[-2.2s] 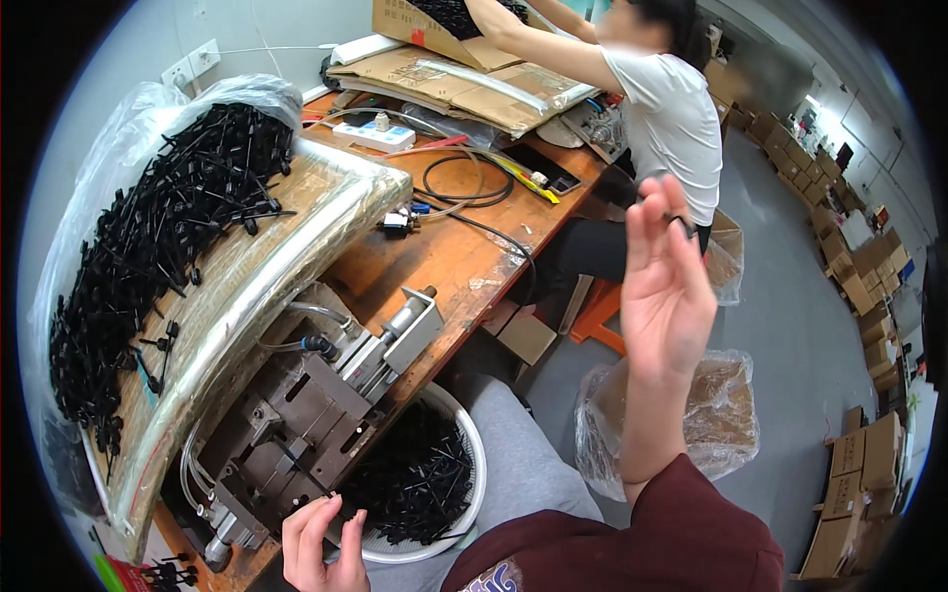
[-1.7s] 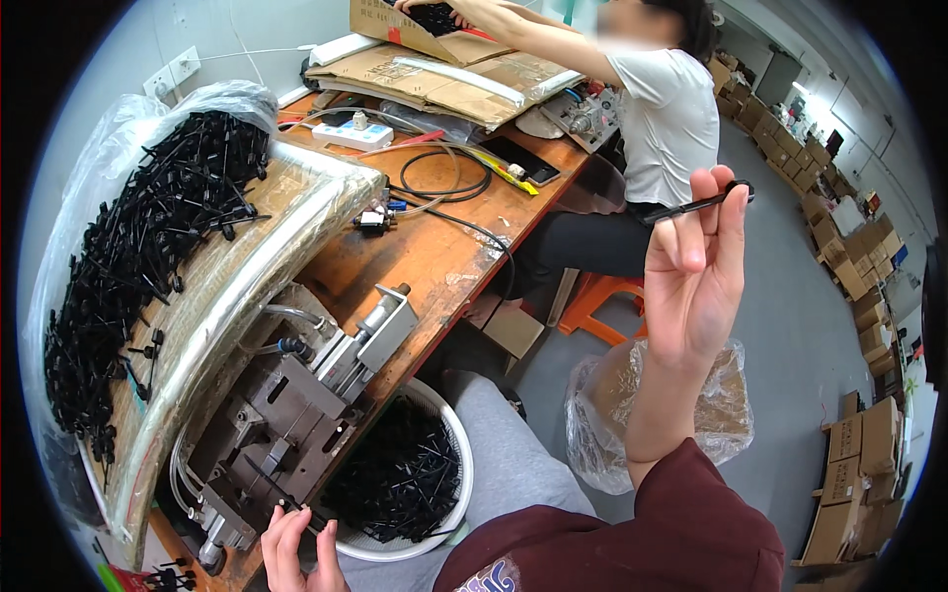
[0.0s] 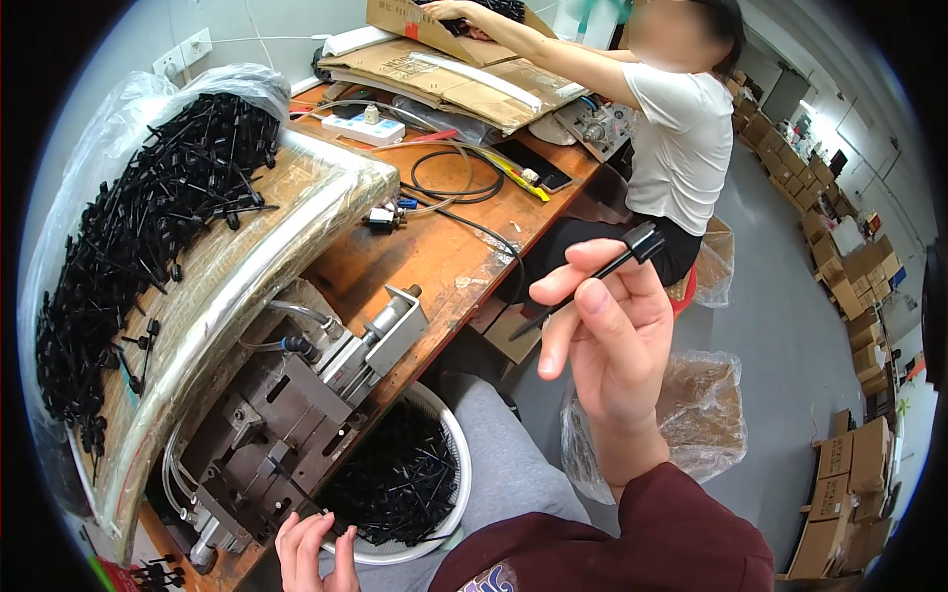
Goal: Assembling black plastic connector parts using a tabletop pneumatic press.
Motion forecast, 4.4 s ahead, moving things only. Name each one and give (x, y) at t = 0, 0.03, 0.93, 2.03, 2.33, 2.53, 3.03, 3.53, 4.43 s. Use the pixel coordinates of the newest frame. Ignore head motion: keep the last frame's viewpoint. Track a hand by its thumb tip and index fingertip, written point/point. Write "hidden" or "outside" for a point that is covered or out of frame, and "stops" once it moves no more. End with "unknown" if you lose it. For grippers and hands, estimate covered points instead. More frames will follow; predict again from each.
black plastic stem with cylindrical cap: (304, 494) (303, 494) (312, 501) (316, 498) (304, 500) (298, 499) (289, 498) (282, 492) (283, 473)
black plastic stem with cylindrical cap: (595, 277) (592, 281) (506, 364) (637, 315) (483, 413) (451, 449) (436, 479) (374, 494) (353, 500)
left hand: (343, 529)/(327, 521) (343, 530)/(326, 521) (355, 538)/(334, 527) (356, 532)/(337, 524) (353, 539)/(331, 530) (337, 531)/(322, 523) (330, 532)/(315, 523) (321, 525)/(305, 511) (317, 500)/(302, 491)
right hand: (595, 288)/(582, 235) (593, 292)/(576, 246) (470, 374)/(456, 353) (607, 301)/(587, 258) (449, 426)/(434, 396) (423, 460)/(401, 433) (431, 518)/(399, 469) (389, 551)/(371, 523) (380, 550)/(367, 525)

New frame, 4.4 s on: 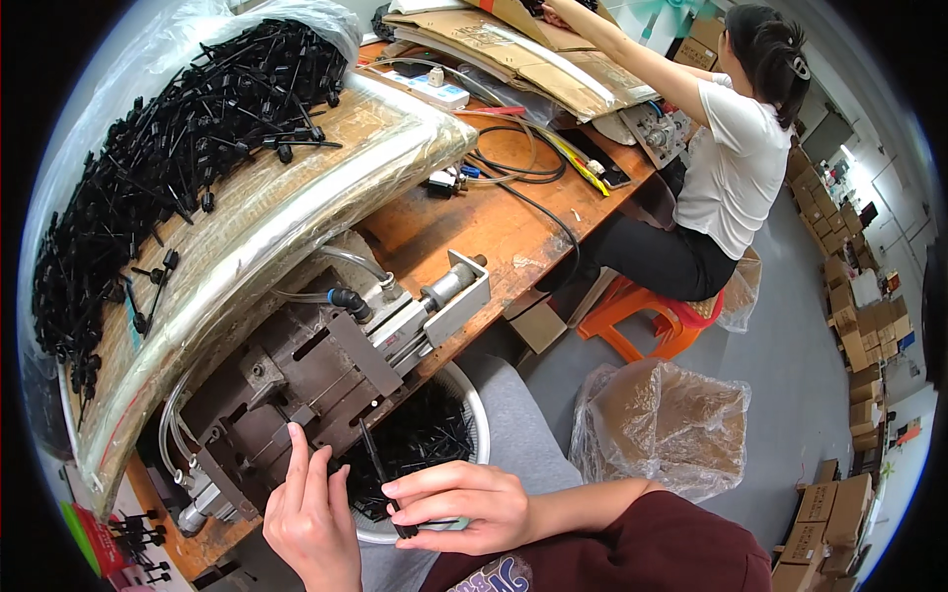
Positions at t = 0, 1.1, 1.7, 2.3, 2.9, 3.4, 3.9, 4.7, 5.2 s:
black plastic stem with cylindrical cap: (385, 481) (378, 480) (485, 394) (398, 452) (378, 491) (326, 487) (359, 494) (388, 495) (403, 496)
left hand: (335, 474)/(320, 462) (331, 474)/(317, 461) (415, 533)/(407, 514) (413, 511)/(403, 492) (399, 517)/(376, 476) (366, 525)/(349, 500) (392, 528)/(376, 511) (427, 537)/(405, 522) (440, 541)/(416, 524)
right hand: (406, 539)/(400, 511) (405, 539)/(395, 512) (454, 453)/(478, 425) (417, 506)/(415, 485) (423, 523)/(416, 496) (785, 295)/(777, 238) (870, 271)/(847, 206) unknown

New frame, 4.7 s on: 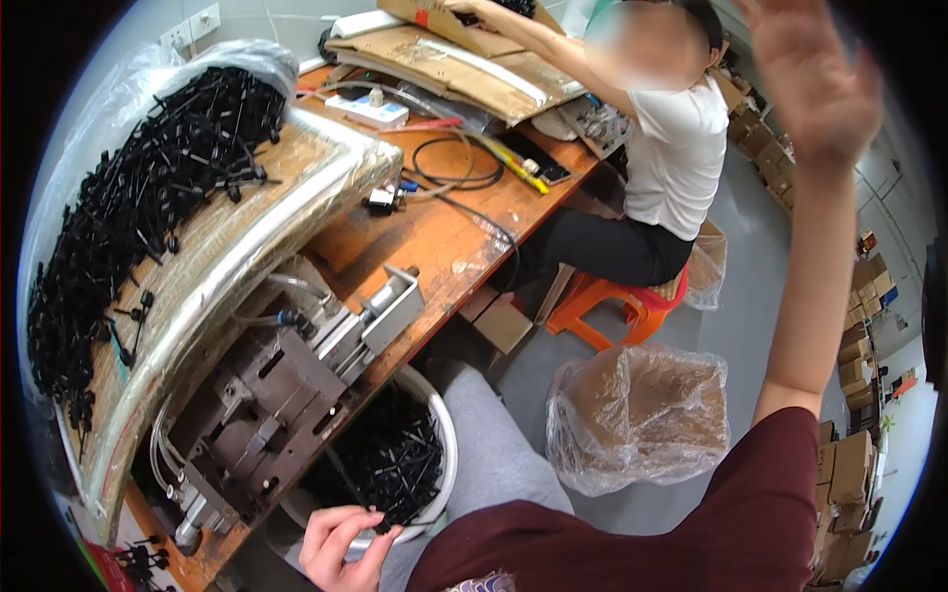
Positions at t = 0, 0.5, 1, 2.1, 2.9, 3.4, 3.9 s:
black plastic stem with cylindrical cap: (355, 493) (368, 493) (364, 493) hidden hidden (282, 443) (278, 424)
left hand: (396, 531)/(372, 517) (408, 534)/(382, 517) (404, 533)/(378, 518) (388, 537)/(371, 521) (369, 551)/(343, 550) (336, 495)/(316, 485) (320, 470)/(303, 455)

